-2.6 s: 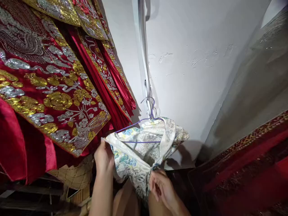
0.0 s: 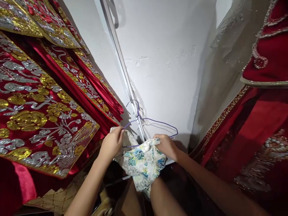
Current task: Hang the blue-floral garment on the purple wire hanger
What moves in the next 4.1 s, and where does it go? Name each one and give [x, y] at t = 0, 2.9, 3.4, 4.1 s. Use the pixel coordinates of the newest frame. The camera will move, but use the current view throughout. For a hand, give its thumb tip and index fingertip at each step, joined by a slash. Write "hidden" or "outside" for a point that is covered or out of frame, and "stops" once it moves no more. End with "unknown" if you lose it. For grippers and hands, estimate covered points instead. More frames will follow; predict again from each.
blue-floral white garment: [143, 162] [129, 163] [127, 158] [125, 156]
purple wire hanger: [144, 129] [122, 126] stops
left hand: [122, 132]/[124, 132] [136, 185]/[138, 182] [126, 189]/[118, 189] [148, 178]/[146, 186]
right hand: [156, 145]/[154, 145] [148, 176]/[151, 181] [145, 187]/[150, 204] [131, 129]/[139, 138]

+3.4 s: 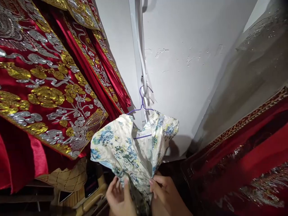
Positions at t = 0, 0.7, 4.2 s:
blue-floral white garment: [133, 150] [132, 147] [147, 179]
left hand: [129, 179]/[121, 178] [150, 172]/[147, 180] unknown
right hand: [150, 180]/[152, 197] [142, 122]/[149, 132] [160, 146]/[152, 138]

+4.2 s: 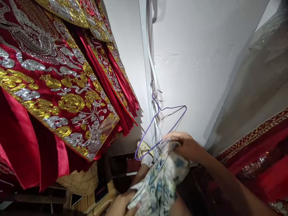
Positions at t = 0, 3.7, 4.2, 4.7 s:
blue-floral white garment: [161, 183] [148, 155] [154, 155] [148, 162]
purple wire hanger: [160, 125] [168, 123] [159, 127] [159, 127]
right hand: [173, 149]/[164, 141] [194, 149]/[194, 138] [201, 150]/[209, 143] [164, 172]/[166, 182]

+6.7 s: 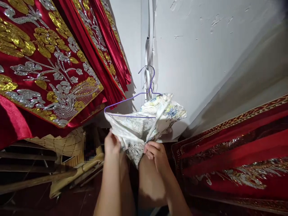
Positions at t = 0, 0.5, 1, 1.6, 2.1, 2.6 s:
blue-floral white garment: [142, 127] [151, 140] [157, 169] [141, 147] [134, 140] [130, 142]
left hand: [114, 127]/[116, 126] [163, 159]/[165, 163] [147, 169]/[159, 172] [108, 138]/[113, 137] [105, 120]/[109, 109] [102, 123]/[106, 111]
right hand: [146, 146]/[146, 155] [167, 146]/[157, 151] [167, 214]/[161, 202] [162, 121]/[158, 111] [163, 123]/[166, 124] [153, 123]/[156, 124]

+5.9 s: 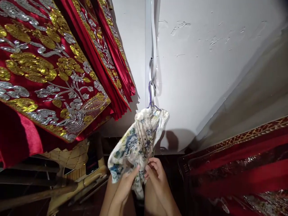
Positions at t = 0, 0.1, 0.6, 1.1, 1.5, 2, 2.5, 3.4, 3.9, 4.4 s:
blue-floral white garment: [137, 147] [135, 141] [139, 145] [140, 140] [140, 137] [144, 140] [147, 145] [155, 153] [150, 175] [150, 169]
left hand: [138, 162]/[138, 158] [136, 160]/[136, 156] [130, 160]/[131, 157] [148, 170]/[151, 167] [144, 160]/[147, 162] [151, 160]/[153, 162] [146, 113]/[149, 119] [135, 156]/[136, 157] [150, 167]/[156, 173] [133, 180]/[132, 184]
right hand: [147, 166]/[148, 163] [148, 164]/[147, 161] [151, 161]/[157, 179] [145, 170]/[143, 184] [141, 130]/[139, 141] [149, 122]/[146, 131] [152, 128]/[151, 140] [170, 169]/[170, 184] unknown

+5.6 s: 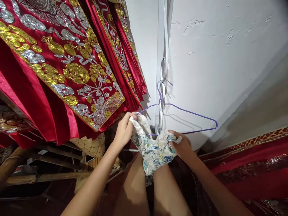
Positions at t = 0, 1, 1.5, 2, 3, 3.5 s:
blue-floral white garment: [154, 150] [165, 144] [165, 138] [131, 159] [143, 167] [150, 142]
purple wire hanger: [169, 118] [156, 108] [157, 103] [117, 133] [136, 143] [180, 116]
left hand: [132, 121]/[136, 119] [130, 113]/[131, 118] [138, 115]/[136, 118] [119, 118]/[131, 131] [142, 117]/[145, 132] [124, 137]/[142, 137]

